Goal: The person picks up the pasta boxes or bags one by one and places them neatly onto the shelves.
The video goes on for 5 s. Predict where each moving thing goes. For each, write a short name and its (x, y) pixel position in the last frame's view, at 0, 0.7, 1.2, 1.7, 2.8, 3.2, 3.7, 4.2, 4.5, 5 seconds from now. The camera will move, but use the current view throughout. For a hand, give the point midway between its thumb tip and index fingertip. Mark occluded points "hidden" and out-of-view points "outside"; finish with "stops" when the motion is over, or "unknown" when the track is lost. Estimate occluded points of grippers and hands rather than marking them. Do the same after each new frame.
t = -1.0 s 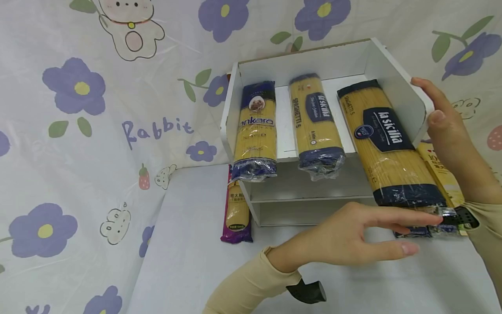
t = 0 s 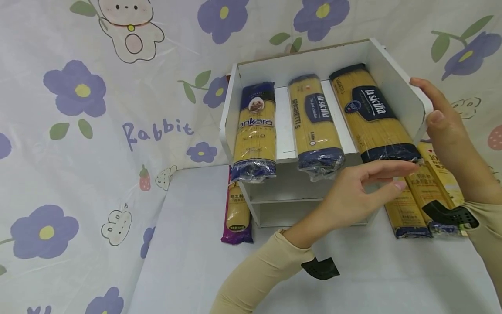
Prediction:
pink and purple pasta bag: (238, 201) (238, 201) (238, 201) (238, 201) (239, 198) (239, 200) (235, 197) (220, 189) (205, 172) (187, 158)
left hand: (398, 175) (346, 253) (257, 233) (232, 205) (246, 211) (247, 205) (244, 206) (230, 198) (222, 192) (217, 193)

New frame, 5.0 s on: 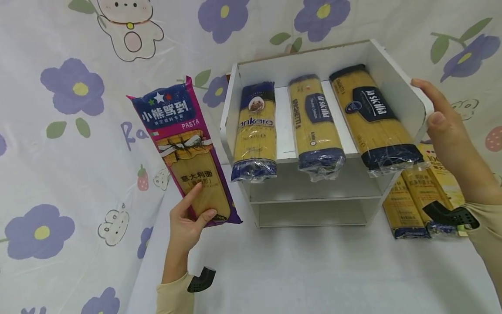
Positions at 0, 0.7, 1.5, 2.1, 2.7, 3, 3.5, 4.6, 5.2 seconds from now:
pink and purple pasta bag: (188, 157) (245, 164) (308, 200) (305, 228) (295, 211) (282, 200) (266, 194) stops
left hand: (217, 193) (241, 207) (261, 217) (268, 230) (273, 226) (271, 219) (273, 215) (274, 205) (270, 219)

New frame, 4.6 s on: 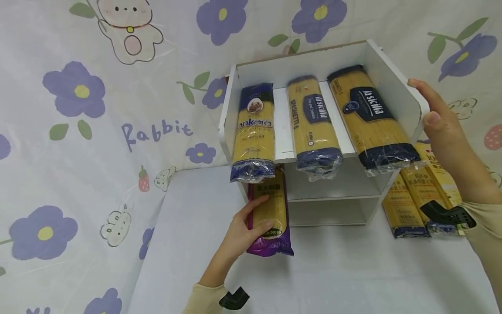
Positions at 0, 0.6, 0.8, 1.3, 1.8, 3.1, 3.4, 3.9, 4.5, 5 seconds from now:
left hand: (273, 204) (270, 219) (281, 235) (286, 246) (285, 228) (237, 184) (218, 134) (231, 130) stops
right hand: (397, 104) (397, 104) (397, 104) (397, 104) (397, 104) (398, 104) (398, 105) (399, 104) (401, 152) (387, 190)

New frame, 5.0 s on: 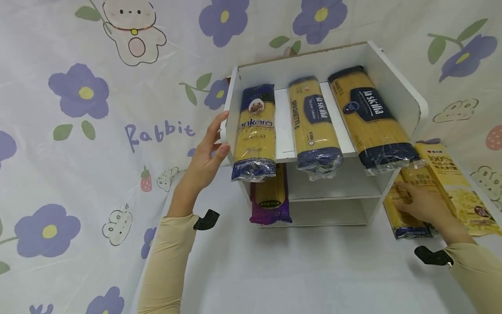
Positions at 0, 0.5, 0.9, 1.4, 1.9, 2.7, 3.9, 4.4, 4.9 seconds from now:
Moli Pasta spaghetti bag with blue ends: (398, 194) (397, 194) (394, 194) (395, 193) (399, 192) (404, 192) (447, 136) hidden hidden
right hand: (388, 190) (384, 190) (381, 191) (383, 190) (384, 188) (386, 191) (417, 163) unknown

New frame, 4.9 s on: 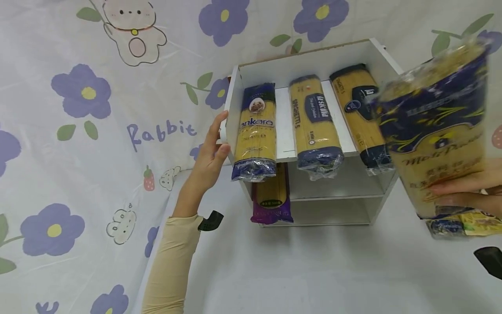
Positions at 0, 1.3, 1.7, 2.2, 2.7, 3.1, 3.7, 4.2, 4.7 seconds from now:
Moli Pasta spaghetti bag with blue ends: hidden (322, 215) (324, 207) (319, 201) (321, 197) (318, 194) (319, 190) stops

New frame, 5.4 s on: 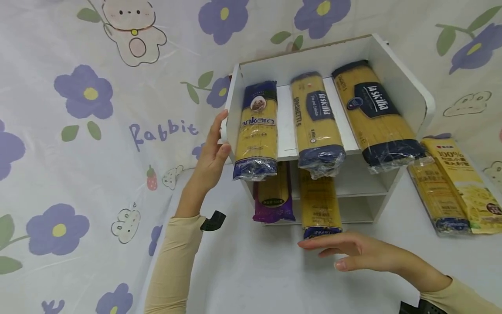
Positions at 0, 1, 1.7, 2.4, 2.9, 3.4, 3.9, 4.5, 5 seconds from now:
clear spaghetti bag with dark ornate ends: (434, 186) (434, 186) (434, 186) (431, 185) (430, 185) (425, 184) (425, 185) (424, 182) (436, 169)
right hand: (317, 245) (316, 227) unknown

